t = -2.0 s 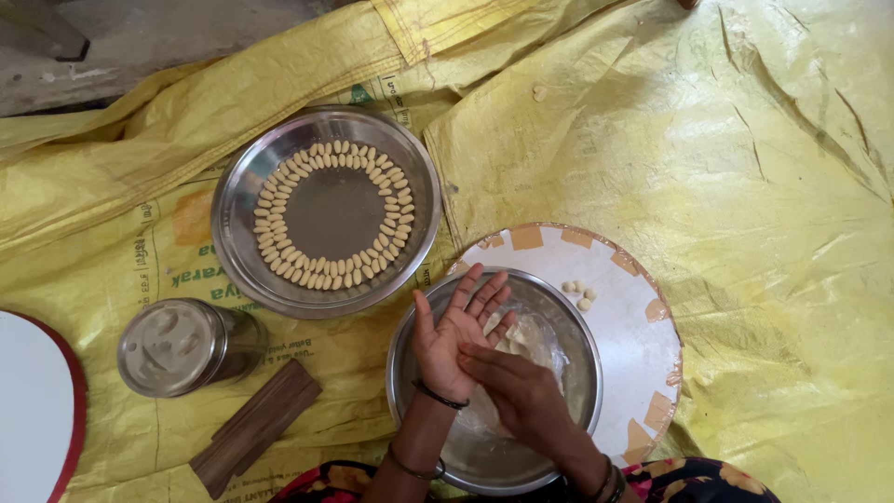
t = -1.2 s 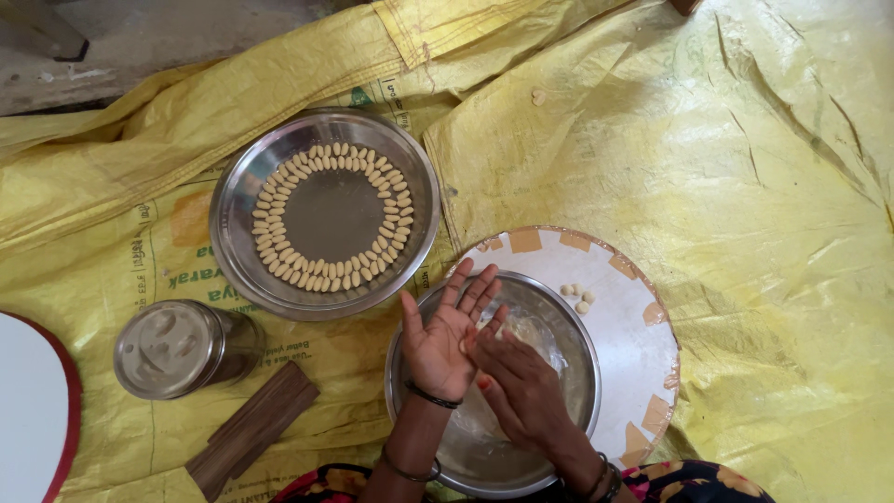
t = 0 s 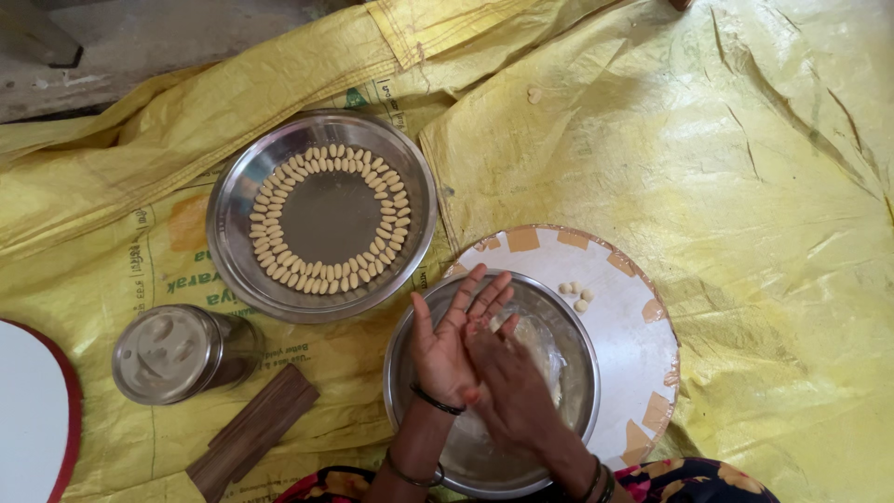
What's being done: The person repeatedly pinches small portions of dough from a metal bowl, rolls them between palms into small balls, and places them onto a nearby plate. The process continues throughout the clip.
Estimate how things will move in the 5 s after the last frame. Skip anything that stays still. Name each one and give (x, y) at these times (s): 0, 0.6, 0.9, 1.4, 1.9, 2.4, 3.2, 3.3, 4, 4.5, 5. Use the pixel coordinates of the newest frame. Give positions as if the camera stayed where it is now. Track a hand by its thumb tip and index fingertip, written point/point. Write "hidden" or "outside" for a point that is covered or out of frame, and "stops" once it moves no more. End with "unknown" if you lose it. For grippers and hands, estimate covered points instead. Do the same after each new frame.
small dough ball: hidden hidden hidden (468, 348) (476, 361) (602, 312) stops
left hand: (409, 297)/(482, 268) (403, 294)/(473, 264) (405, 291)/(475, 263) (401, 295)/(473, 265) (412, 293)/(485, 268) (497, 320)/(512, 298) (502, 325)/(516, 323) (499, 329)/(511, 322) (498, 368)/(503, 325) (503, 357)/(507, 319) (509, 361)/(508, 322)
right hand: (472, 388)/(475, 336) (481, 385)/(465, 352) (480, 406)/(457, 364) (476, 383)/(471, 336) (483, 372)/(478, 350) (604, 313)/(601, 301) (587, 319)/(579, 300) (540, 348)/(530, 333) (505, 358)/(506, 342) (508, 354)/(507, 338) (513, 353)/(506, 335)

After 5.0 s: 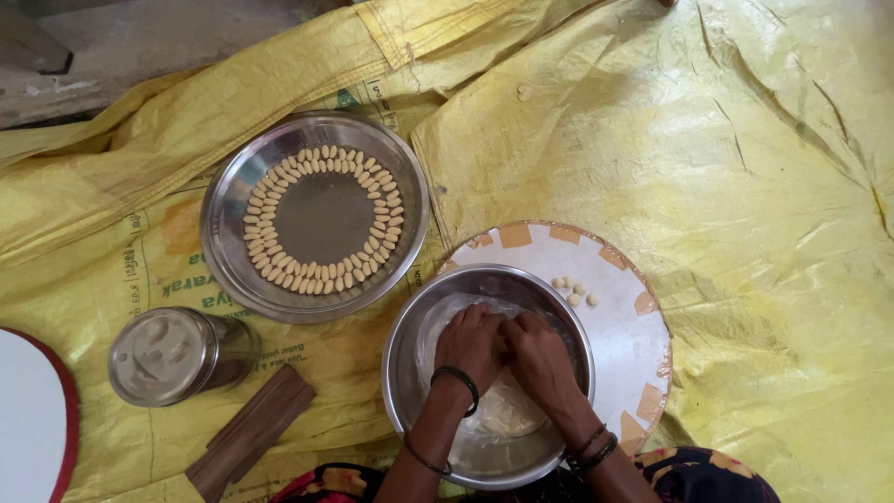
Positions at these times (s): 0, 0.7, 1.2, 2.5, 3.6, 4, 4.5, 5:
left hand: (505, 355)/(503, 317) (504, 352)/(501, 315) (500, 344)/(500, 324) (509, 325)/(512, 314) (510, 327)/(500, 306) (505, 323)/(489, 296) (509, 329)/(491, 291) (470, 300)/(475, 281)
right hand: (509, 348)/(502, 330) (528, 322)/(519, 309) (515, 342)/(504, 331) (526, 329)/(531, 312) (532, 325)/(519, 318) (521, 332)/(519, 318) (524, 330)/(520, 315) (513, 333)/(510, 315)

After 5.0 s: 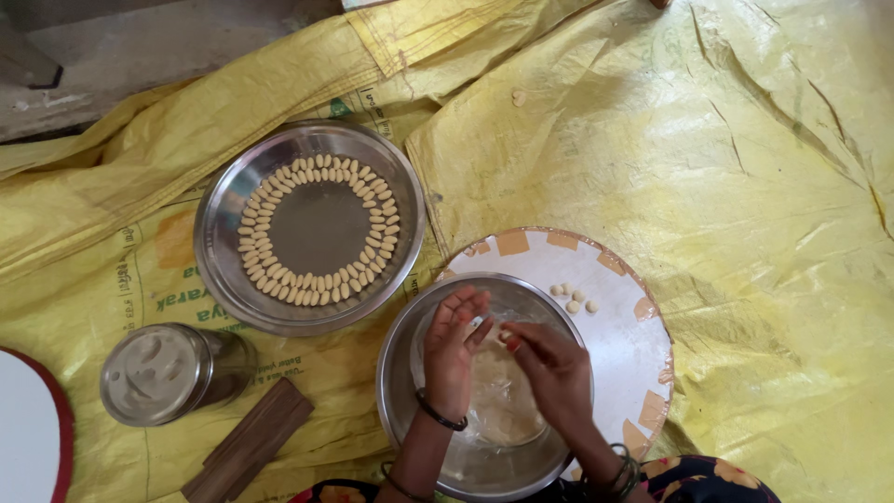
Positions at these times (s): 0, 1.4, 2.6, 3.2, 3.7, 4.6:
small dough ball: (504, 335) (450, 352) hidden (510, 344) (510, 348) (521, 359)
left hand: (464, 312)/(470, 291) (389, 308)/(458, 271) (390, 302)/(454, 271) (491, 335)/(494, 333) (501, 347)/(504, 350) (500, 357)/(506, 363)
right hand: (509, 343)/(506, 325) (459, 401)/(463, 342) (455, 408)/(435, 366) (521, 355)/(518, 332) (504, 361)/(504, 337) (516, 362)/(516, 358)

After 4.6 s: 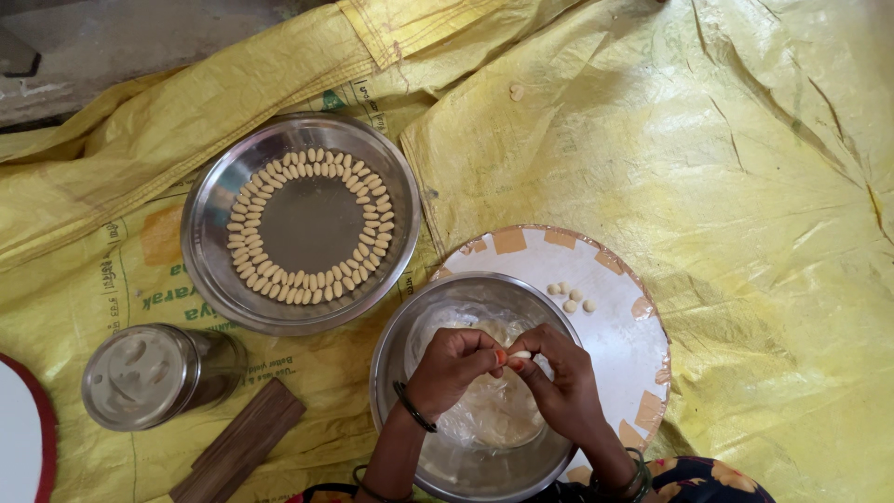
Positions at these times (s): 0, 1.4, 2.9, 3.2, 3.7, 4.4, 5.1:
small dough ball: (518, 358) (487, 344) hidden hidden (453, 364) stops
left hand: (497, 356)/(503, 361) (454, 304)/(490, 295) (392, 307)/(474, 276) (386, 306)/(468, 275) (380, 307)/(460, 271) (383, 308)/(465, 272) (380, 305)/(468, 267)
right hand: (513, 361)/(514, 357) (496, 360)/(491, 334) (455, 424)/(442, 365) (456, 417)/(448, 354) (471, 402)/(450, 363) (478, 395)/(458, 358) (498, 406)/(469, 350)

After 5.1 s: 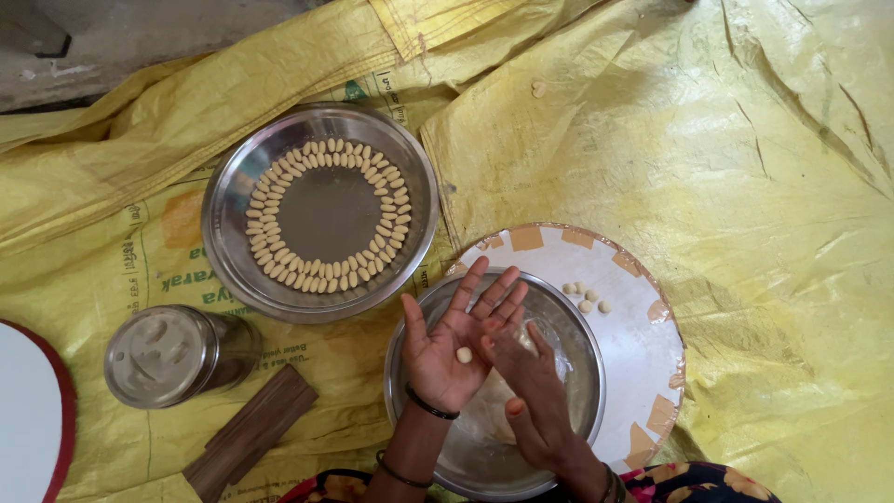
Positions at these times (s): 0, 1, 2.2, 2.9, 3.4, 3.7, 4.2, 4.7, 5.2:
small dough ball: (464, 355) hidden hidden hidden (598, 319) stops
left hand: (398, 295)/(486, 262) (394, 296)/(481, 259) (471, 304)/(506, 284) (514, 333)/(516, 310) (503, 367)/(514, 318) (502, 366)/(510, 313) (507, 371)/(511, 312) stops
right hand: (514, 401)/(486, 345) (474, 404)/(460, 351) (611, 307)/(612, 295) (610, 311)/(598, 294) (539, 347)/(528, 331) (514, 363)/(505, 346) (513, 344)/(507, 330) (525, 342)/(508, 327) (525, 345)/(512, 329)

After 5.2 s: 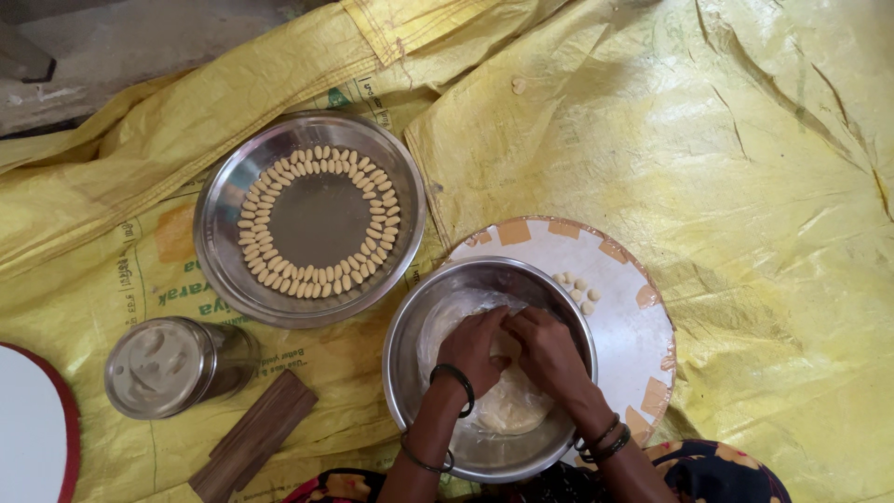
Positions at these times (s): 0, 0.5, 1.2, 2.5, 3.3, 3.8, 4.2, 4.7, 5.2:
small dough ball: hidden hidden (520, 319) hidden (457, 349) hidden hidden hidden hidden
left hand: (505, 361)/(505, 306) (506, 363)/(505, 307) (506, 360)/(507, 316) (436, 293)/(486, 277) (392, 300)/(470, 266) (395, 298)/(478, 266) (389, 298)/(470, 262) (382, 299)/(463, 261) (413, 299)/(490, 272)
right hand: (517, 338)/(503, 323) (520, 340)/(503, 326) (520, 328)/(513, 317) (484, 377)/(478, 339) (467, 389)/(452, 350) (461, 400)/(450, 349) (464, 405)/(445, 351) (463, 385)/(449, 338) (486, 365)/(475, 342)

